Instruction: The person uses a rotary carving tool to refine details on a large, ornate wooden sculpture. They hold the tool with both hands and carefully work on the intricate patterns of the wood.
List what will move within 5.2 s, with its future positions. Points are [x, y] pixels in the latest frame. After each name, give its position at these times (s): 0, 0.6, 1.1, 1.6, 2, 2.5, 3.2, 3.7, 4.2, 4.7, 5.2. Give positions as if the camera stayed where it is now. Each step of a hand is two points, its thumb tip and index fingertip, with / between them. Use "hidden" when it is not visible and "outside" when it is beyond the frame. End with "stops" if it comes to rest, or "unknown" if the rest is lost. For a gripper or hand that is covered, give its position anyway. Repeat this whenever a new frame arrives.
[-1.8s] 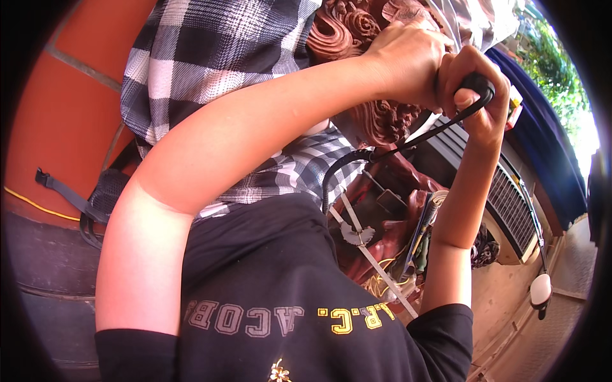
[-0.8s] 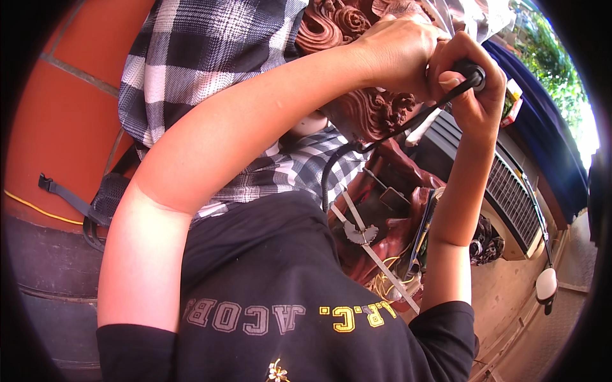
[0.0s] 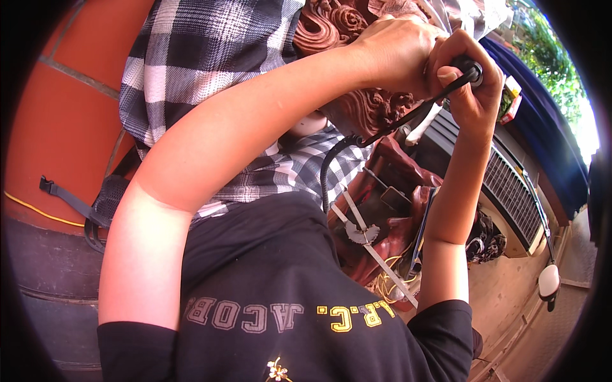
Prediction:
dark corded rotary carving tool: [463, 69] [508, 150] [451, 200] [434, 168] [436, 158] [434, 158] [439, 155] [520, 66] [478, 31] [468, 33] [470, 43]
left hand: [441, 82]/[434, 53] [467, 134]/[481, 114] [428, 177]/[449, 161] [439, 146]/[439, 160] [437, 130]/[443, 145] [431, 132]/[441, 147] [438, 126]/[446, 143] [479, 69]/[478, 40] [451, 70]/[446, 50] [451, 62]/[441, 47] [448, 70]/[438, 53]
right hand: [440, 73]/[439, 66] [533, 261]/[530, 172] [432, 182]/[450, 174] [418, 151]/[433, 135] [426, 138]/[433, 117] [424, 138]/[431, 119] [427, 141]/[432, 122] [488, 50]/[484, 50] [491, 15]/outside [485, 4]/[454, 20] [485, 14]/[460, 23]

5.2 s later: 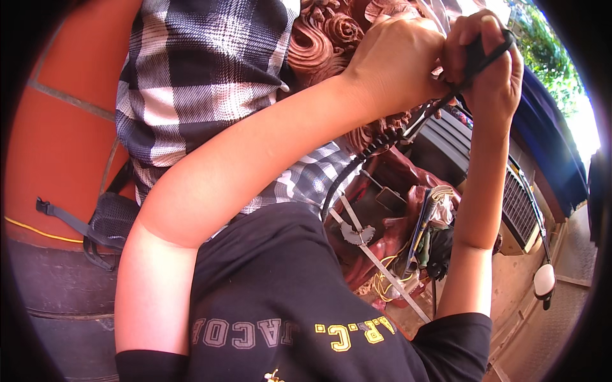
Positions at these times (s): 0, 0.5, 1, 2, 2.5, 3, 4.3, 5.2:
dark corded rotary carving tool: [474, 55] [495, 81] [491, 74] [489, 67] [494, 71] [505, 96] [488, 82] [477, 69]
left hand: [448, 82]/[439, 63] [462, 105]/[456, 81] [461, 105]/[456, 79] [459, 99]/[453, 77] [463, 101]/[458, 81] [476, 120]/[474, 94] [457, 101]/[454, 80] [446, 99]/[437, 80]
right hand: [494, 27]/[466, 35] [538, 67]/[504, 57] [534, 57]/[500, 49] [524, 41]/[494, 42] [529, 46]/[501, 42] [559, 86]/[524, 68] [532, 65]/[493, 61] [502, 41]/[467, 47]

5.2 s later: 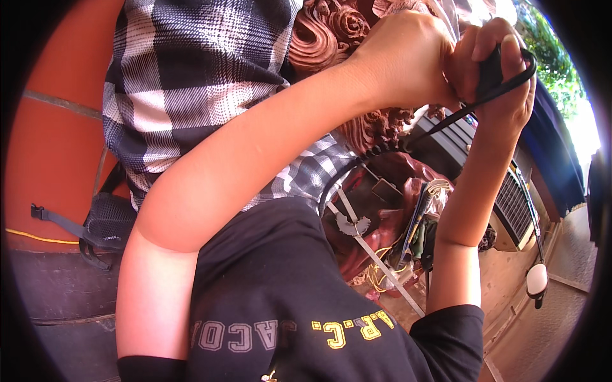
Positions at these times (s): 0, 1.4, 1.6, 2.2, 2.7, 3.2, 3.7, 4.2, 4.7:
dark corded rotary carving tool: [486, 73] [507, 88] [509, 94] [508, 109] [504, 97] [492, 64] [501, 44] [476, 51] [483, 53]
left hand: [451, 99]/[442, 78] [481, 104]/[482, 82] [478, 111]/[480, 88] [478, 121]/[489, 105] [472, 117]/[477, 93] [463, 94]/[458, 69] [472, 70]/[477, 66] [454, 63]/[442, 53] [456, 76]/[441, 61]
right hand: [517, 50]/[478, 50] [560, 83]/[529, 72] [562, 88]/[530, 71] [570, 115]/[539, 92] [561, 89]/[523, 71] [529, 39]/[491, 39] unknown

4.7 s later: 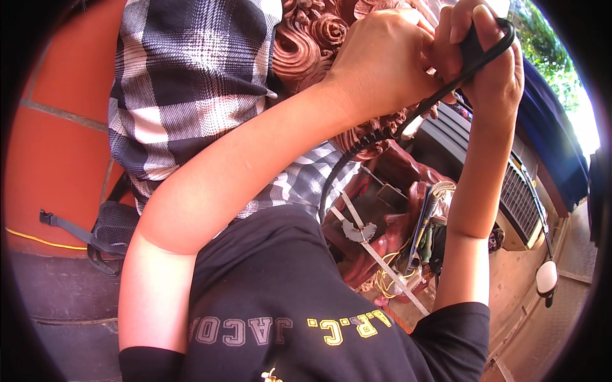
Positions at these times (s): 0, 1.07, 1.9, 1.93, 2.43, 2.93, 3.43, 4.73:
dark corded rotary carving tool: [471, 50] [482, 178] [487, 140] [487, 142] [495, 125] [492, 127] [494, 125] [488, 142]
left hand: [447, 77]/[431, 63] [460, 252]/[494, 217] [460, 217]/[490, 138] [459, 220]/[489, 141] [468, 209]/[487, 119] [462, 213]/[472, 123] [460, 209]/[477, 122] [448, 215]/[477, 132]
right hand: [493, 12]/[456, 37] [484, 189]/[480, 163] [465, 130]/[467, 121] [463, 132]/[466, 124] [463, 119]/[468, 106] [459, 123]/[463, 112] [462, 123]/[464, 110] [456, 124]/[463, 111]

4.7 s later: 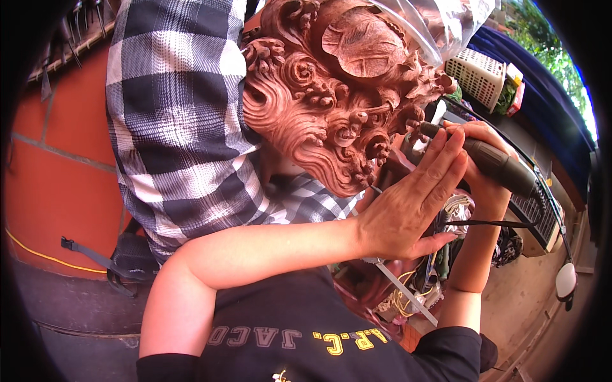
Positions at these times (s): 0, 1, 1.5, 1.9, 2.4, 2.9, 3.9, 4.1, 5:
dark corded rotary carving tool: [482, 157] [480, 152] [480, 158] [479, 159] [479, 158] [487, 152] [448, 86] [432, 76] [424, 90]
left hand: [446, 238]/[465, 150] [448, 240]/[458, 141] [444, 241]/[453, 144] [442, 241]/[453, 149] [446, 248]/[459, 151] [448, 241]/[462, 141] [421, 98]/[424, 88] [421, 100]/[420, 80] [417, 101]/[413, 74]
right hand: [447, 143]/[453, 126] [444, 139]/[452, 115] [443, 143]/[449, 120] [442, 148]/[449, 126] [443, 146]/[451, 127] [456, 132]/[461, 115] [484, 11]/[458, 1] outside outside

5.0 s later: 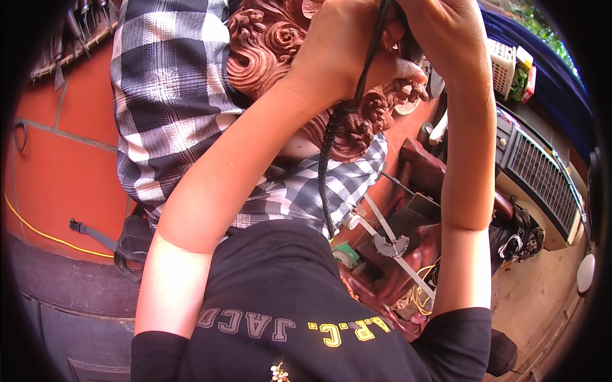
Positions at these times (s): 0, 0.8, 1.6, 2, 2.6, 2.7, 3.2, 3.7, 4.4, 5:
dark corded rotary carving tool: [406, 36] [398, 32] [494, 57] [486, 183] [475, 132] [474, 126] [484, 119] [487, 116] [483, 127] [480, 140]
left hand: [408, 56]/[399, 29] [393, 52]/[385, 31] [455, 79]/[451, 56] [452, 167]/[475, 146] [442, 194]/[441, 101] [444, 191]/[440, 94] [455, 189]/[448, 83] [454, 189]/[446, 78] [458, 200]/[441, 84] [457, 200]/[447, 90]
right hand: outside outside [527, 25]/[497, 31] [471, 184]/[474, 140] [431, 116]/[439, 96] [431, 110]/[437, 90] [436, 98]/[445, 82] [437, 97]/[445, 80] [437, 103]/[446, 87] [438, 113]/[448, 99]

